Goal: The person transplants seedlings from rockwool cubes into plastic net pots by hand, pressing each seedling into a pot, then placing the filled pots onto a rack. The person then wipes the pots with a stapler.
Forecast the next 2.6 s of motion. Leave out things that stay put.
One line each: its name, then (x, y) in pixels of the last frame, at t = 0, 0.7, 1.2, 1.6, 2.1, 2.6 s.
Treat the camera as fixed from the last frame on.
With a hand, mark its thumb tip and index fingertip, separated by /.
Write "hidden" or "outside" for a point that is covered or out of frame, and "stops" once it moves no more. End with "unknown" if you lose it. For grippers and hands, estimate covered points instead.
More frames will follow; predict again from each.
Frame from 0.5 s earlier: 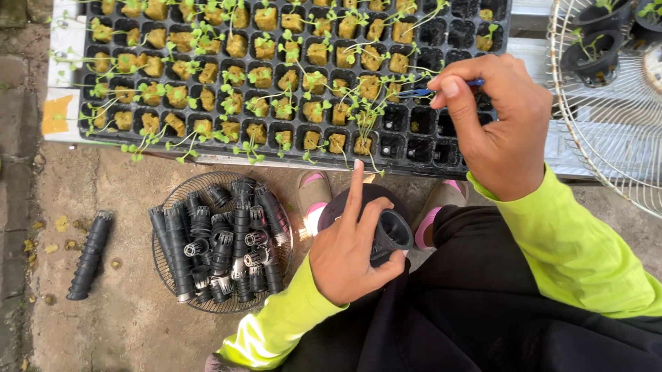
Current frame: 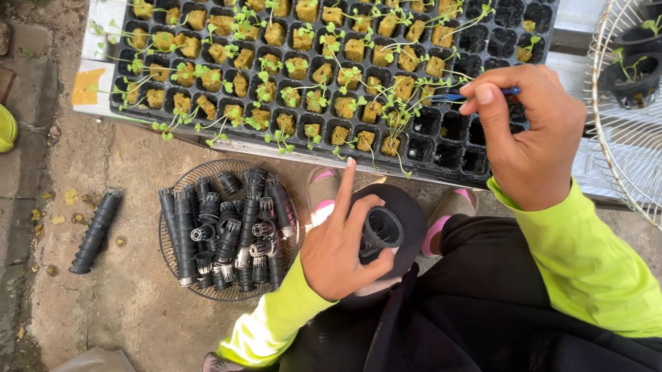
black plastic net pot: (381, 231) (347, 211) (306, 194) (300, 187) (285, 180) (248, 169)
left hand: (385, 250)/(375, 199) (354, 227)/(335, 182) (321, 208)/(296, 167) (314, 200)/(288, 163) (299, 191)/(272, 156) (267, 173)/(236, 145)
right hand: (484, 86)/(477, 96) (476, 83)/(472, 95) (474, 81)/(473, 90) stops

